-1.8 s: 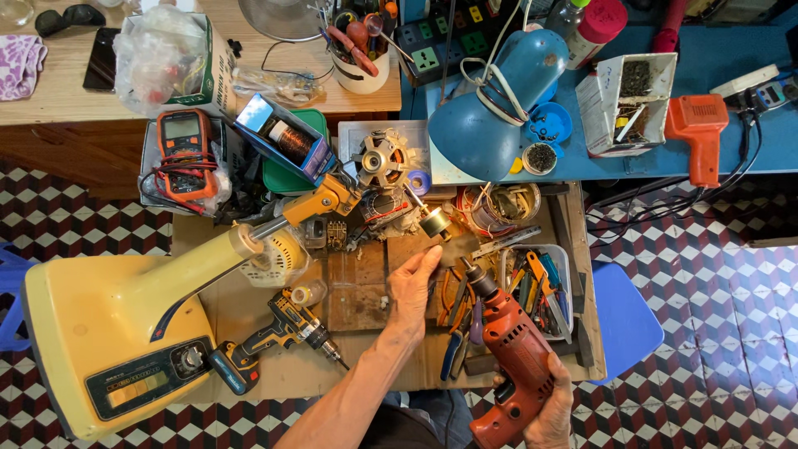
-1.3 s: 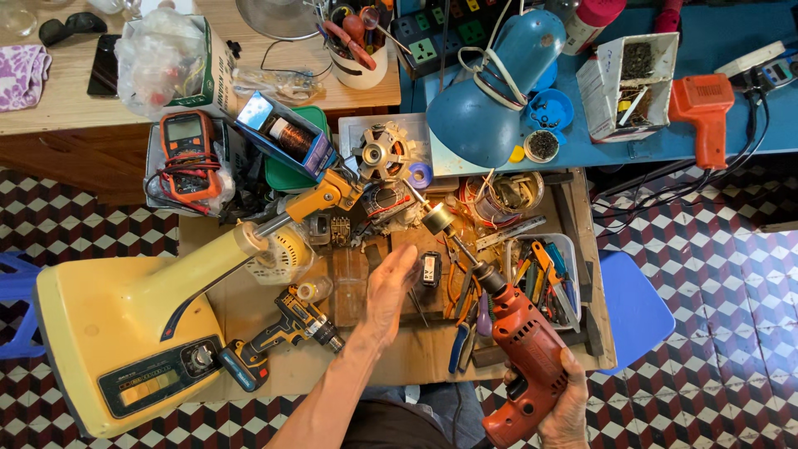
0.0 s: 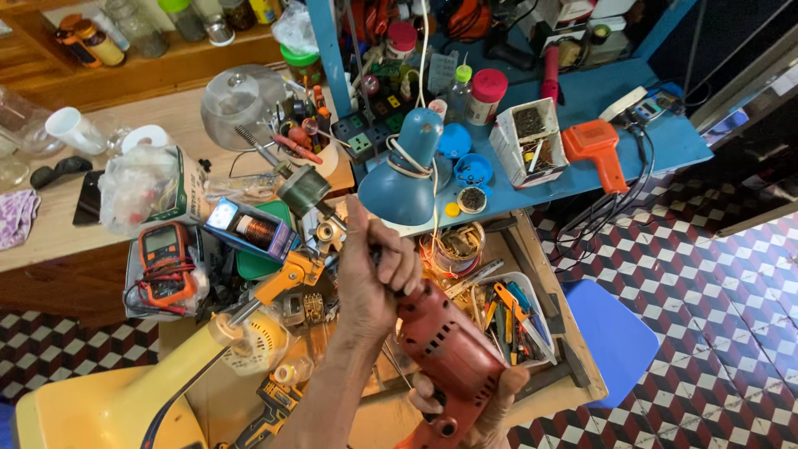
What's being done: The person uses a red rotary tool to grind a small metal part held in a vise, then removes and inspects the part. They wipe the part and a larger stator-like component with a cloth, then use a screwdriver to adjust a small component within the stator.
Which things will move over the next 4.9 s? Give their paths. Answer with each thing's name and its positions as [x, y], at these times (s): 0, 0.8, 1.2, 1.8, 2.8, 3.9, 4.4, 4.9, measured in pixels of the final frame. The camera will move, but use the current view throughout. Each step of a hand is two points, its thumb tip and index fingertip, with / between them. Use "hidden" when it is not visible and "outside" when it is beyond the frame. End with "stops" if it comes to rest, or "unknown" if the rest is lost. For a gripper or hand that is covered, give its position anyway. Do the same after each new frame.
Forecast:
red electric drill: [449, 349] [410, 343] [410, 348] [522, 352] [510, 315] stops
metal motor rotor with shaft: [303, 188] [354, 227] [369, 225] [301, 273] [367, 341] [428, 254] [425, 253] [422, 258]
left hand: [344, 211]/[386, 254] [403, 261]/[421, 274] [403, 248]/[412, 283] [306, 308]/[312, 302] [359, 363]/[357, 368] [373, 246]/[386, 242] [369, 243]/[388, 240] [365, 244]/[382, 241]
right hand: [523, 380]/[449, 341] [443, 322]/[393, 335] [436, 326]/[388, 337] [555, 342]/[524, 336] [464, 335]/[463, 335] [427, 264]/[431, 247] [423, 266]/[427, 241] [422, 282]/[431, 249]

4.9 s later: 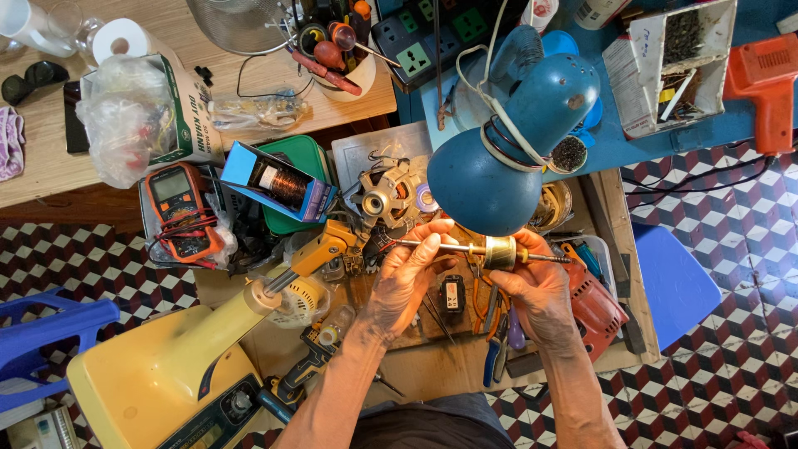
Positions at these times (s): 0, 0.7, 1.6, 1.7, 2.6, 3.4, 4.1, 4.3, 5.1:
metal motor rotor with shaft: [500, 252] [508, 255] [507, 246] [507, 243] [507, 246] [507, 245] [484, 274] [454, 304] [441, 353]
left hand: [432, 238]/[451, 229] [434, 241]/[456, 229] [436, 235]/[461, 234] [437, 233]/[460, 234] [445, 239]/[460, 234] [441, 240]/[459, 230] [419, 283]/[424, 272] [403, 324]/[409, 314] [383, 386]/[392, 368]
right hand: [496, 276]/[507, 231] [504, 279]/[516, 233] [519, 253]/[504, 240] [521, 253]/[510, 239] [522, 244]/[504, 249] [522, 242]/[512, 245] [490, 275]/[489, 268] [457, 305]/[463, 292] [451, 354]/[456, 330]

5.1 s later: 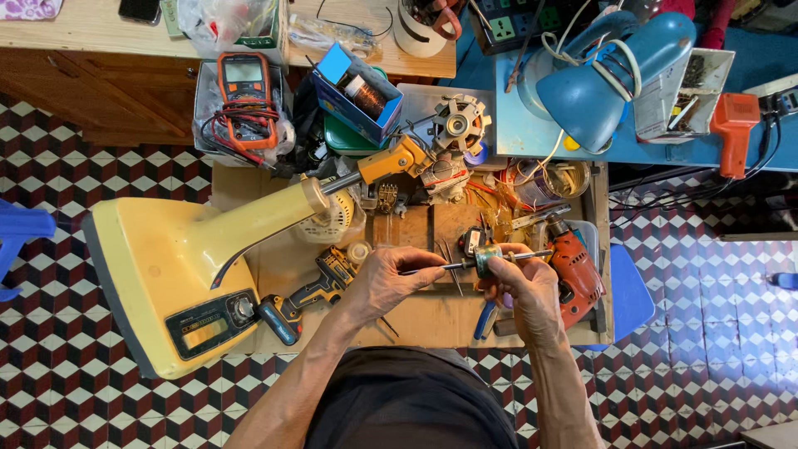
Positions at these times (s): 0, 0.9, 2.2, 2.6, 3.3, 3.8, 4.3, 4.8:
red electric drill: [575, 269] [575, 269] [575, 269] [575, 269] [568, 274] [596, 282] [549, 251] [540, 243]
metal motor rotor with shaft: [487, 259] [526, 273] [504, 300] [450, 270] [452, 246] [489, 192] [532, 157] [501, 154]
left hand: [440, 274]/[444, 266] [492, 290]/[487, 281] [499, 326]/[506, 277] [471, 278]/[465, 265] [460, 234]/[459, 235] [507, 185]/[499, 177] [572, 156]/[550, 137] [540, 156]/[511, 138]
right hand: [495, 261]/[493, 253] [534, 277]/[525, 261] [492, 305]/[513, 289] [590, 301]/[582, 302] [594, 285]/[568, 283] [627, 309]/[592, 303] [588, 277]/[558, 265] [580, 267]/[547, 259]

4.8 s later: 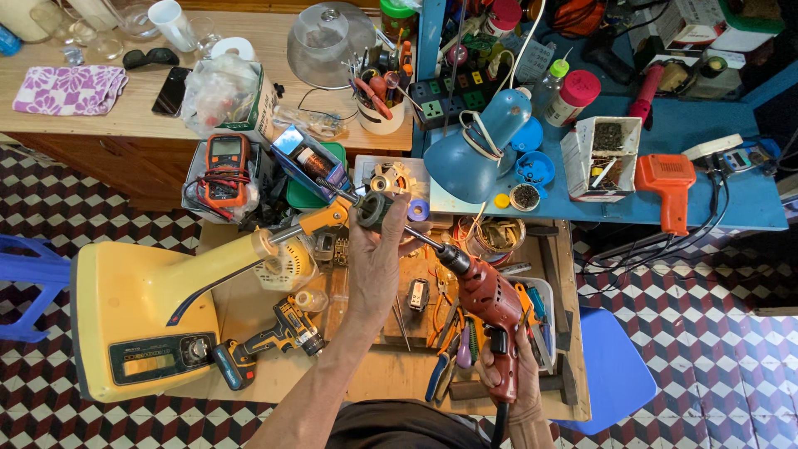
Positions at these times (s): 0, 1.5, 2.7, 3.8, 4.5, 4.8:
red electric drill: [490, 303] [437, 248] [404, 275] [448, 297] [500, 426] [504, 432]
metal motor rotor with shaft: [375, 210] [289, 24] [347, 95] [439, 139] [629, 328] [632, 333]
left hand: [397, 209]/[396, 197] [276, 61]/[384, 19] [342, 135]/[402, 144] [488, 231]/[476, 243] [583, 412]/[548, 409] [588, 417]/[555, 417]
right hand: [525, 327]/[492, 319] [482, 277]/[425, 261] [443, 261]/[389, 268] [486, 274]/[432, 281] [542, 433]/[503, 400] [552, 439]/[509, 407]

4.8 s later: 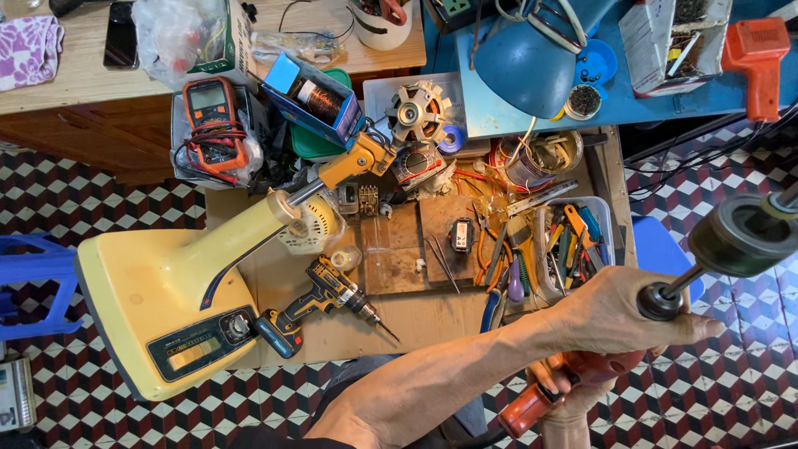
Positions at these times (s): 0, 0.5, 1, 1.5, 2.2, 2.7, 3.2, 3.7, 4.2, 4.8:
red electric drill: [596, 363] [641, 374] [646, 394] [632, 377] [581, 343] [554, 328] [551, 308] [544, 303] [540, 296] [546, 292]
metal motor rotor with shaft: [741, 236] [657, 244] [641, 278] [596, 244] [481, 205] [454, 204] [455, 175] [446, 168] [445, 163] [467, 157]
dark sandpaper strip: hidden hidden [408, 189] [435, 229] [461, 240] [462, 241] [463, 214] [456, 200] [472, 193] [502, 178]
left hand: [714, 342]/[658, 342] [437, 228]/[434, 224] [414, 182]/[400, 188] [433, 239]/[425, 241] [454, 235]/[456, 229] [459, 223]/[467, 227] [450, 213]/[467, 209] [460, 198]/[475, 189] [465, 187]/[473, 183] [483, 181]/[489, 174]
right hand: [628, 355]/[576, 329] [680, 377]/[630, 347] [684, 386]/[624, 356] [680, 381]/[615, 352] [623, 342]/[582, 323] [596, 324]/[557, 317] [598, 310]/[555, 301] [588, 306]/[552, 294] [583, 297]/[550, 284] [589, 291]/[549, 282]

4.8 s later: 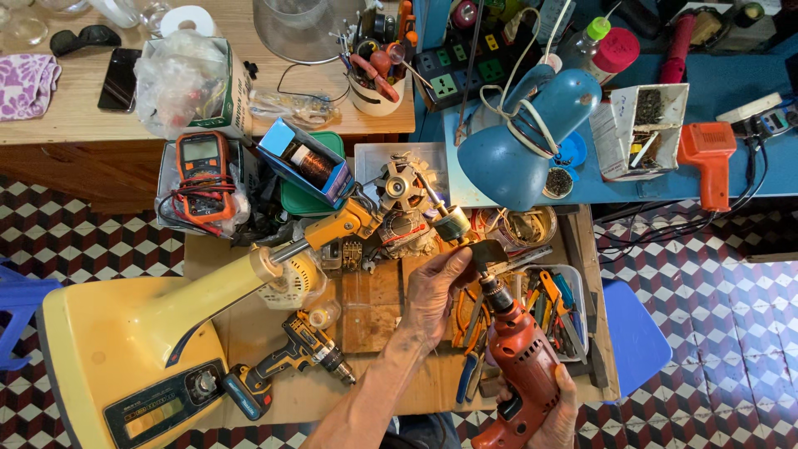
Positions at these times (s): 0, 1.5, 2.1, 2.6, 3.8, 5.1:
red electric drill: [522, 362] [468, 324] [453, 290] [462, 275] [477, 288] [462, 289]
metal motor rotor with shaft: [450, 223] [408, 174] [377, 139] [384, 121] [414, 122] [389, 140]
dark sandpaper strip: [483, 256] [454, 212] [432, 168] [447, 153] [476, 175] [444, 175]
left hand: [464, 257]/[470, 250] [423, 225]/[433, 213] [401, 187]/[406, 172] [416, 172]/[423, 158] [444, 188]/[450, 171] [418, 191]/[421, 177]
right hand: [562, 366]/[525, 350] [507, 325]/[464, 317] [486, 285]/[441, 287] [500, 271]/[454, 275] [516, 288]/[466, 286] [496, 281]/[453, 283]

